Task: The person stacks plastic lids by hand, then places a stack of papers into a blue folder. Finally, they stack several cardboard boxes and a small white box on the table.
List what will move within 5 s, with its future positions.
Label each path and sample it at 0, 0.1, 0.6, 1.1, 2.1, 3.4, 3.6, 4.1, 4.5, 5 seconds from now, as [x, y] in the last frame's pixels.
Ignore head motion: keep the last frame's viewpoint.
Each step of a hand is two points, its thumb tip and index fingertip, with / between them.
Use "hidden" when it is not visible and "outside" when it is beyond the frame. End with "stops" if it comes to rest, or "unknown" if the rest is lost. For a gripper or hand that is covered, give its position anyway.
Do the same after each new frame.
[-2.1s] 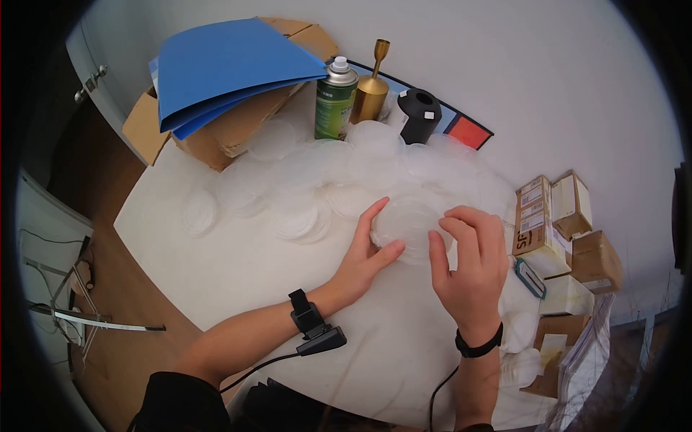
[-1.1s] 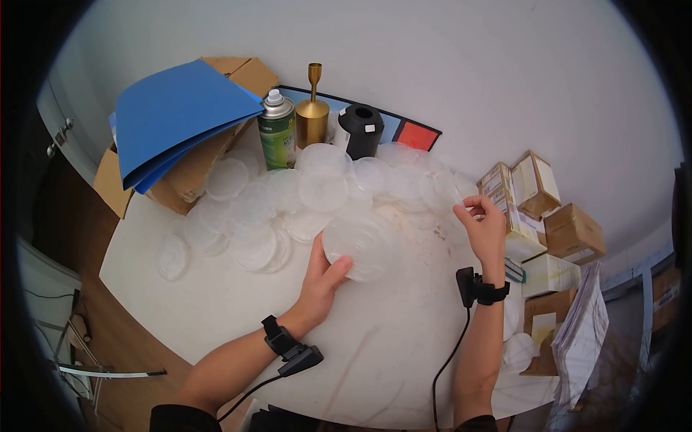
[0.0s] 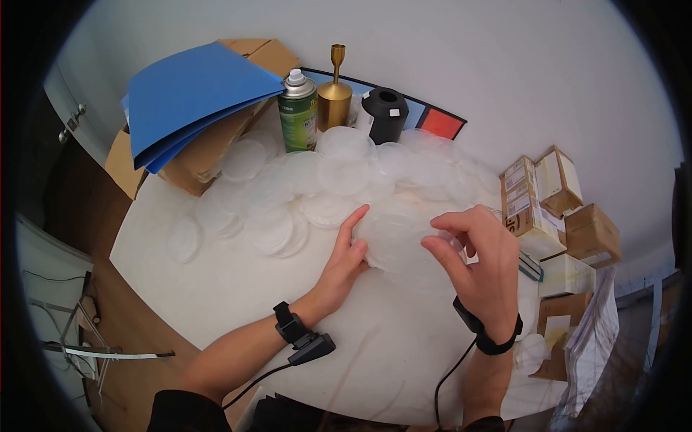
stack of translucent plastic lids: [390, 237] [392, 238] [395, 243] [393, 244] [377, 233] [395, 241] [394, 243] [400, 251] [401, 260] [399, 263]
translucent round plastic lid: [416, 254] [398, 250] [396, 245] [397, 246] hidden hidden hidden hidden hidden hidden
translucent round plastic lid: hidden hidden hidden hidden [444, 228] [456, 270] [410, 262] [395, 253] [399, 263] [398, 264]
left hand: [363, 238]/[368, 208] [360, 235]/[370, 208] [361, 238]/[373, 209] [368, 249]/[374, 213] [367, 241]/[364, 211] [386, 260]/[369, 206] [383, 267]/[371, 210] [376, 258]/[382, 218] [378, 258]/[393, 226] [379, 254]/[398, 227]
right hand: [426, 241]/[437, 226] [403, 247]/[414, 232] [395, 239]/[401, 225] [404, 242]/[412, 227] [446, 248]/[451, 247] [458, 256]/[463, 241] [411, 265]/[415, 248] [407, 268]/[398, 250] [409, 276]/[398, 261] [408, 265]/[400, 254]

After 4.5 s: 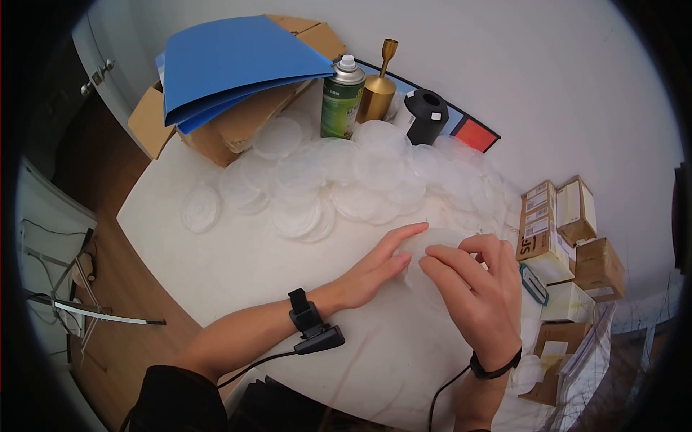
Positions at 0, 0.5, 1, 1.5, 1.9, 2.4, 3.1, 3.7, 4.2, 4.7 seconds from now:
stack of translucent plastic lids: [432, 262] [430, 265] [425, 269] [415, 241] [404, 244] [414, 244] [417, 232] stops
translucent round plastic lid: hidden hidden hidden hidden hidden [503, 237] [489, 240] [484, 285] [491, 280] [416, 240]
left hand: [408, 257]/[424, 228] [410, 254]/[428, 229] [414, 266]/[423, 226] [383, 234]/[416, 224] [369, 227]/[414, 224] [384, 236]/[411, 230] [402, 240]/[406, 210] [404, 240]/[407, 210] [407, 241]/[406, 208] [390, 220]/[409, 205]
right hand: [441, 278]/[436, 262] [443, 268]/[439, 255] [430, 255]/[418, 241] [479, 240]/[467, 202] [508, 238]/[468, 209] [510, 250]/[513, 247] [499, 254]/[494, 246] [505, 292]/[501, 299] [519, 268]/[518, 266] [448, 225]/[445, 212]

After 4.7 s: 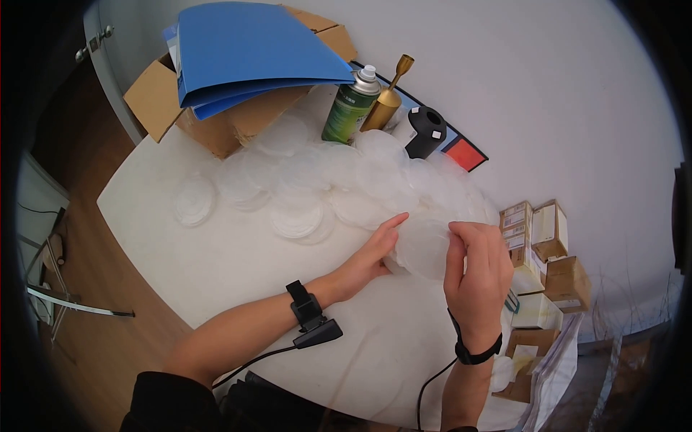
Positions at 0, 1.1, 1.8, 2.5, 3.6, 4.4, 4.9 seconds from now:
stack of translucent plastic lids: [418, 244] [444, 301] [452, 347] [460, 371] [460, 372] [452, 371] hidden
left hand: [395, 228]/[407, 215] [416, 324]/[451, 266] [424, 361]/[457, 387] [452, 376]/[463, 373] [460, 375]/[467, 354] [452, 371]/[465, 352] [452, 375]/[469, 349]
right hand: [454, 238]/[456, 227] [445, 335]/[471, 290] [441, 376]/[464, 348] [459, 409]/[473, 392] [469, 406]/[474, 400] [464, 400]/[470, 393] [425, 406]/[441, 371]

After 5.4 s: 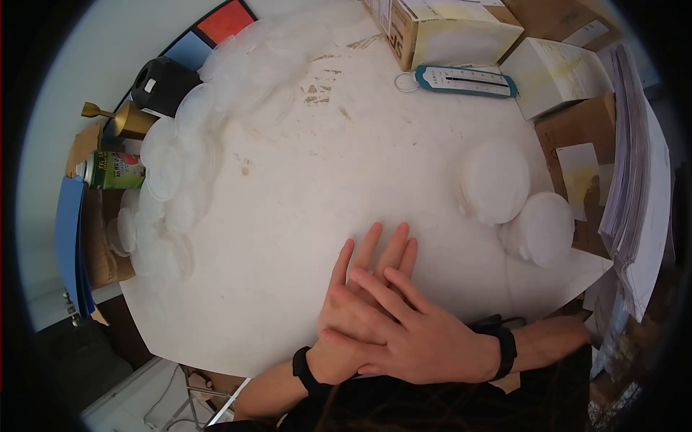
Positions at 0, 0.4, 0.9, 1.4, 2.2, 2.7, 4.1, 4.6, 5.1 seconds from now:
stack of translucent plastic lids: hidden hidden [388, 324] [376, 319] [404, 373] [416, 199] [438, 121] stops
translucent round plastic lid: hidden hidden hidden hidden hidden hidden [149, 274] [163, 231] [218, 180]
translucent round plastic lid: hidden hidden hidden hidden hidden hidden hidden [192, 254] [235, 233]
translucent round plastic lid: hidden hidden hidden hidden hidden hidden hidden [197, 260] [236, 246]
left hand: [410, 294]/[415, 242] [408, 299]/[410, 248] [408, 307]/[415, 261] [391, 366]/[386, 328] [400, 400]/[401, 390] [411, 184]/[385, 160] [165, 295]/[138, 280] [214, 300]/[197, 281] [208, 222]/[197, 196]
right hand: [356, 372]/[325, 326] [358, 375]/[321, 338] [430, 370]/[435, 317] [448, 341]/[454, 295] [444, 364]/[432, 346] [446, 362]/[442, 341] [223, 243]/[225, 200] [238, 209]/[234, 183] [257, 188]/[248, 153]

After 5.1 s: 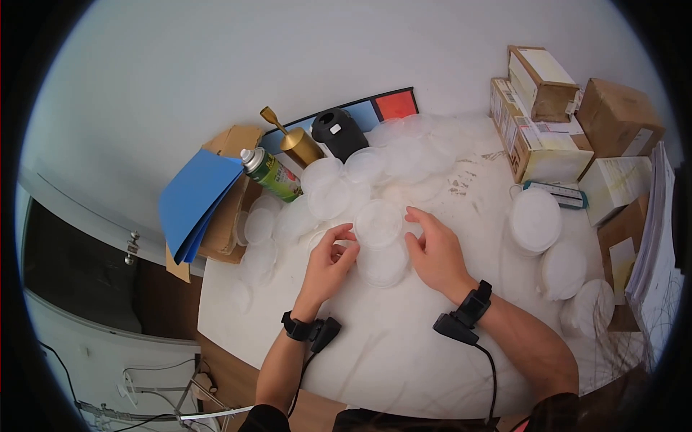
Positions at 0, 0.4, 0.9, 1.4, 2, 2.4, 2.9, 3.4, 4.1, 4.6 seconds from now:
translucent round plastic lid: [378, 222] [363, 239] [335, 246] [327, 239] [340, 262] [353, 264] [351, 262] [336, 258] [342, 263] [347, 265]
translucent round plastic lid: [383, 260] [383, 260] [383, 260] [383, 260] [390, 255] [384, 251] [380, 233] [351, 271] stops
left hand: [357, 249]/[352, 227] [349, 252]/[344, 226] [333, 267]/[346, 233] [291, 242]/[325, 210] [330, 280]/[341, 224] [350, 287]/[350, 231] [345, 285]/[351, 226] [316, 278]/[342, 222] [321, 287]/[350, 225] [320, 289]/[354, 225]
right hand: [409, 238]/[409, 212] [396, 250]/[397, 215] [407, 240]/[405, 221] [409, 237]/[409, 222] [413, 238]/[410, 241] [406, 238]/[402, 233] [396, 251]/[398, 233] [375, 294]/[366, 285] [376, 292]/[358, 290] [377, 295]/[348, 291]

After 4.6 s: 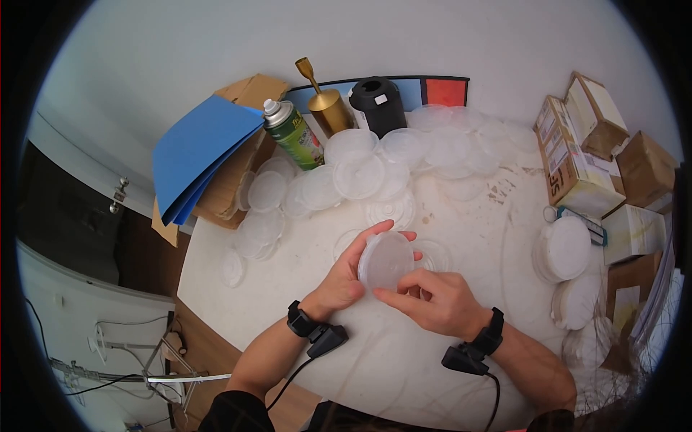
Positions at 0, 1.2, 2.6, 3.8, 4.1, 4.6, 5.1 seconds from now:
translucent round plastic lid: [383, 261] [366, 243] [386, 258] [387, 272] [383, 267] [392, 273] [388, 277]
translucent round plastic lid: [388, 262] [368, 243] [387, 258] hidden hidden hidden hidden
translucent round plastic lid: hidden [410, 278] [432, 227] [405, 253] [397, 259] [395, 266] [392, 272]
left hand: [352, 289]/[392, 213] [367, 240]/[366, 197] [370, 245]/[386, 234] [360, 251]/[399, 238] [356, 252]/[397, 224] [378, 274]/[410, 235] [368, 273]/[413, 242]
right hand: [405, 298]/[377, 291] [420, 263]/[432, 259] [452, 237]/[457, 226] [425, 256]/[434, 231] [424, 259]/[425, 238] [423, 262]/[423, 250] [425, 266]/[426, 265]

